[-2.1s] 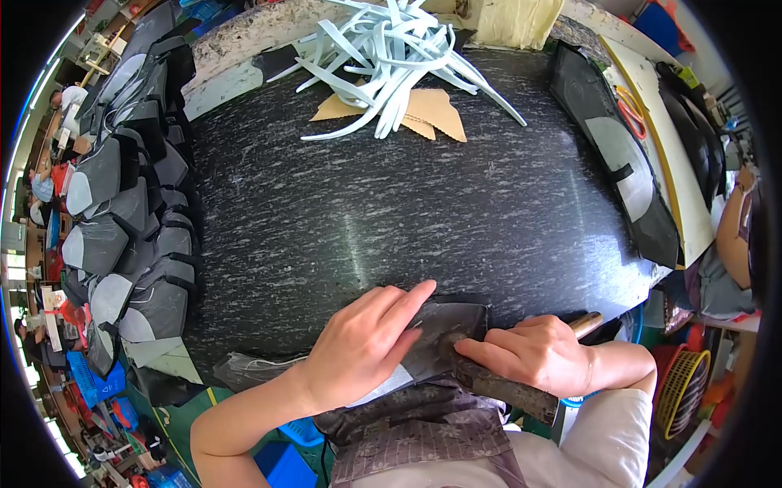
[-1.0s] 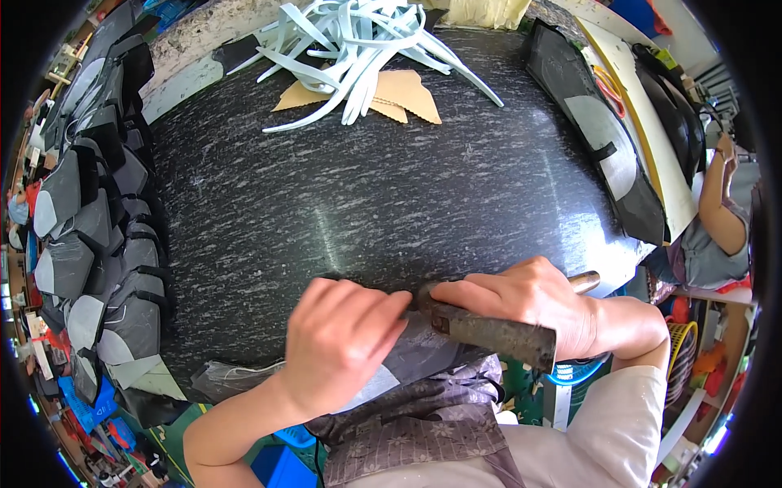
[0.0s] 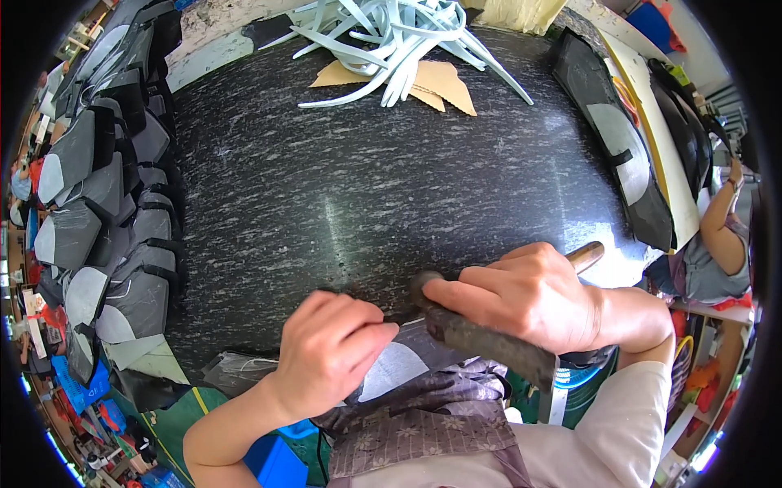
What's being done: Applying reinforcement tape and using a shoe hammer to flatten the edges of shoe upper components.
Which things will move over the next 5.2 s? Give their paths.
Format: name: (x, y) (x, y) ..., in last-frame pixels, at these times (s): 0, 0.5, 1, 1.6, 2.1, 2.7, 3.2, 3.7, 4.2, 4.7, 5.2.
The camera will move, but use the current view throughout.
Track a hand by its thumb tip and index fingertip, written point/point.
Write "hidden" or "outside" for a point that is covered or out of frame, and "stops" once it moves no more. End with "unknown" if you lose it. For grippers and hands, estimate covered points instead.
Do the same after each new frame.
shoe hammer with wooden handle: (501, 327) (552, 283) (524, 310) (484, 326) (456, 340) (406, 361) (383, 369) (385, 361) (366, 355) (357, 367) (331, 364)
black and grey shoe upper: (385, 360) (425, 329) (431, 330) (414, 344) (404, 357) (394, 368) (385, 377) (382, 378) (369, 381) (368, 380) (379, 376)
left hand: (383, 342)/(386, 331) (413, 308)/(418, 291) (406, 328)/(423, 304) (379, 337)/(383, 314) (365, 346)/(362, 328) (324, 368)/(331, 351) (297, 362)/(302, 346) (292, 361)/(294, 346) (275, 362)/(276, 348) (276, 360)/(269, 345) (274, 377)/(272, 355)
right hand: (458, 316)/(463, 303) (510, 290)/(494, 245) (479, 303)/(479, 285) (447, 317)/(447, 304) (413, 330)/(413, 318) (377, 341)/(372, 332) (350, 355)/(347, 343) (344, 350)/(330, 337) (332, 353)/(312, 341) (320, 358)/(305, 344) (296, 356)/(293, 344)

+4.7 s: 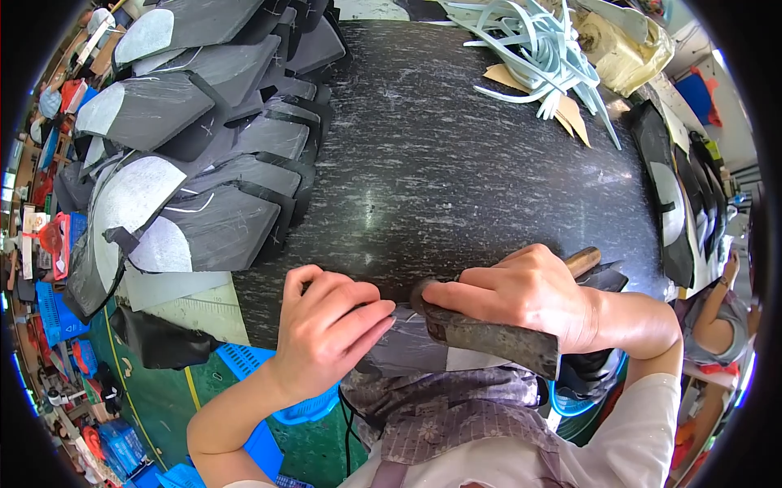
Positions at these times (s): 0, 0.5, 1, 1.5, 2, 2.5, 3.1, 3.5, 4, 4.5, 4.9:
shoe hammer with wooden handle: (501, 329) (468, 328) (622, 269) (643, 243) stops
black and grey shoe upper: (495, 348) (494, 347) (507, 317) (502, 306) (526, 320) (526, 320) (526, 324) (508, 330) (495, 327) (496, 331) (504, 325)
pale blue reinforcement tape strip: hidden hidden hidden hidden (505, 403) (509, 320) (509, 310) (488, 315) (479, 311) (480, 312) (496, 301)
left hand: (381, 325)/(386, 306) (365, 345)/(375, 319) (386, 319)/(392, 304) (456, 343)/(498, 312) (518, 443)/(574, 292) (500, 325)/(512, 312) (496, 326)/(511, 308) (453, 330)/(464, 314) (424, 325)/(431, 309) (398, 314)/(403, 302) (465, 368)/(480, 332)
right hand: (465, 319)/(459, 302) (432, 318)/(437, 303) (601, 256)/(604, 214) (615, 198)/(623, 166) (552, 397)/(547, 391) (563, 299)/(570, 289) (537, 348)/(525, 321) (504, 376)/(499, 325) (467, 382)/(463, 323) (455, 377)/(434, 314) (506, 368)/(508, 338)

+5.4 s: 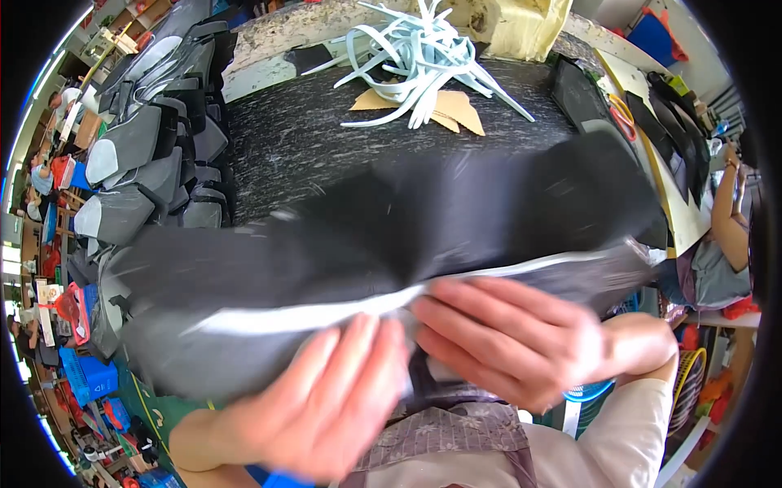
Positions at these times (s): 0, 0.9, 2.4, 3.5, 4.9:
black and grey shoe upper: (397, 268) (410, 316) (421, 331) (460, 315) (464, 316)
pale blue reinforcement tape strip: (409, 294) (368, 317) hidden hidden hidden
left hand: (367, 371)/(382, 345) (454, 309)/(466, 271) (395, 337)/(392, 327) (349, 357)/(350, 345) (360, 383)/(370, 351)
right hand: (451, 351)/(439, 319) (500, 329)/(490, 305) (465, 359)/(428, 333) (441, 362)/(428, 342) (448, 358)/(422, 332)

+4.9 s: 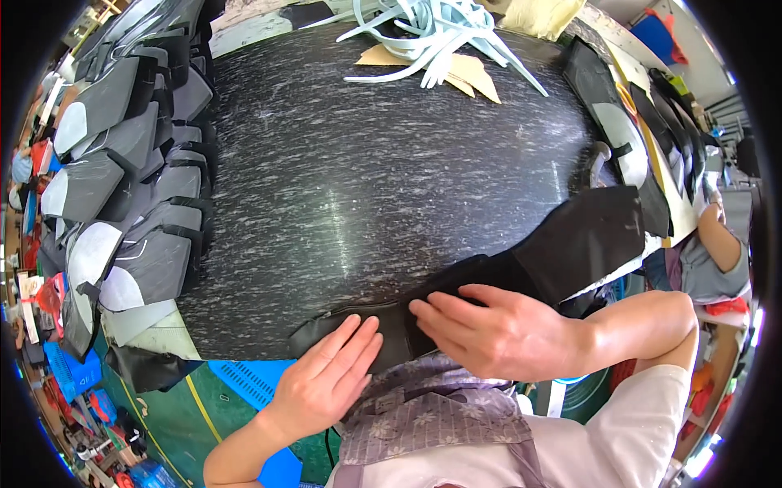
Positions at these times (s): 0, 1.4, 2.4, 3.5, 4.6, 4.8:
black and grey shoe upper: (483, 299) (477, 300) (472, 293) (487, 275) (643, 137) (666, 138)
left hand: (363, 373)/(374, 338) (338, 337)/(364, 274) (347, 328)/(362, 290) (406, 365)/(431, 318) (478, 254)/(493, 242) (470, 239)/(484, 226)
right hand: (461, 344)/(434, 316) (403, 320)/(402, 307) (417, 342)/(400, 323) (481, 331)/(472, 312) (633, 134)/(646, 127) (601, 160)/(621, 113)

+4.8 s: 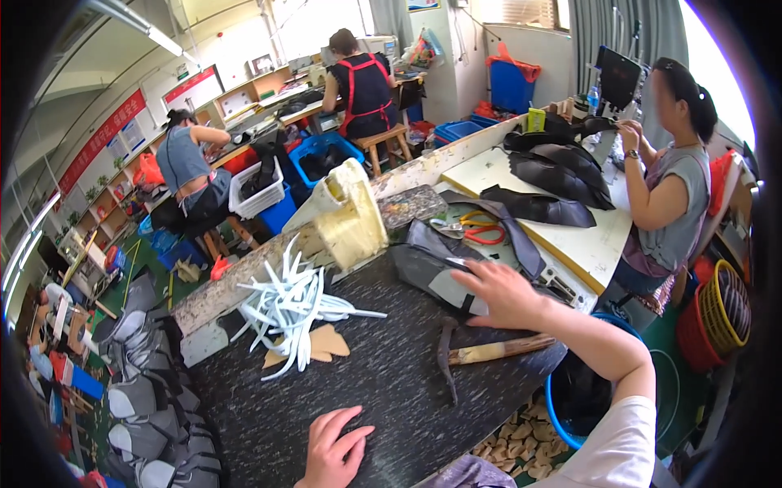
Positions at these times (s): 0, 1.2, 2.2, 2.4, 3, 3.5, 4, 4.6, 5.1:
black and grey shoe upper: (462, 289) (351, 460) (351, 460) (351, 460) (358, 463) (351, 464) (341, 467) (356, 470) outside
pale blue reinforcement tape strip: hidden outside (369, 469) (367, 467) (356, 474) (343, 474) (351, 470) (377, 466) outside
left hand: (362, 442)/(369, 431) outside/(331, 455) (351, 484)/(347, 474) (352, 480)/(347, 469) (332, 487)/(327, 477) outside/(302, 479) outside (366, 452)/(348, 439) (385, 471)/(376, 444)
right hand: (470, 308)/(460, 259) outside (415, 442)/(409, 435) (419, 460)/(389, 452) outside/(368, 479) outside/(326, 483) outside/(348, 482) outside (444, 476)/(423, 469)

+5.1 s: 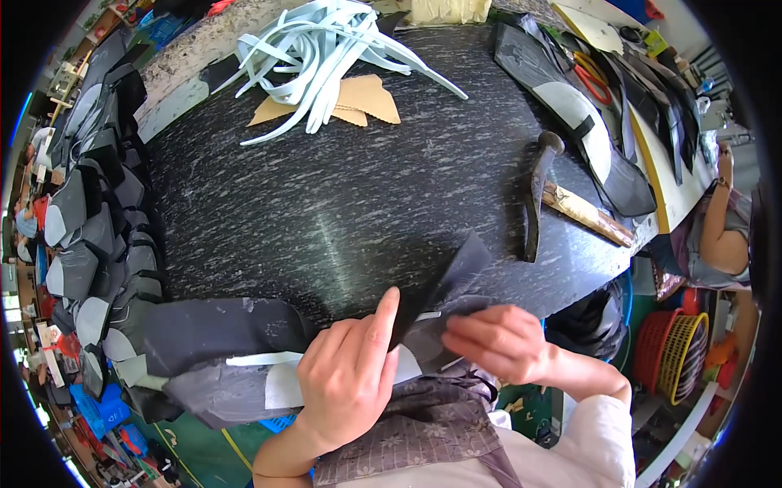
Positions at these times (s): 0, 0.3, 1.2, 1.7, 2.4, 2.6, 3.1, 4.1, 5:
black and grey shoe upper: (324, 360) (330, 358) (343, 372) (347, 370) (351, 369) (354, 355) (419, 326) (415, 350) (391, 356)
pale blue reinforcement tape strip: (296, 357) (302, 359) (269, 383) (268, 377) hidden hidden hidden hidden hidden
left hand: (393, 339)/(396, 295) (385, 346)/(397, 292) (399, 374)/(418, 339) (404, 378)/(420, 339) (334, 377)/(330, 371) (306, 354)/(300, 328) (336, 388)/(343, 365) (305, 396)/(306, 371) (299, 382)/(273, 366)
right hand: (461, 361)/(444, 346) (465, 347)/(441, 327) (475, 312)/(456, 277) (490, 331)/(469, 327) (419, 389)/(385, 369) (432, 360)/(392, 338) (421, 378)/(384, 357) (398, 395)/(382, 379) (370, 397)/(324, 378)

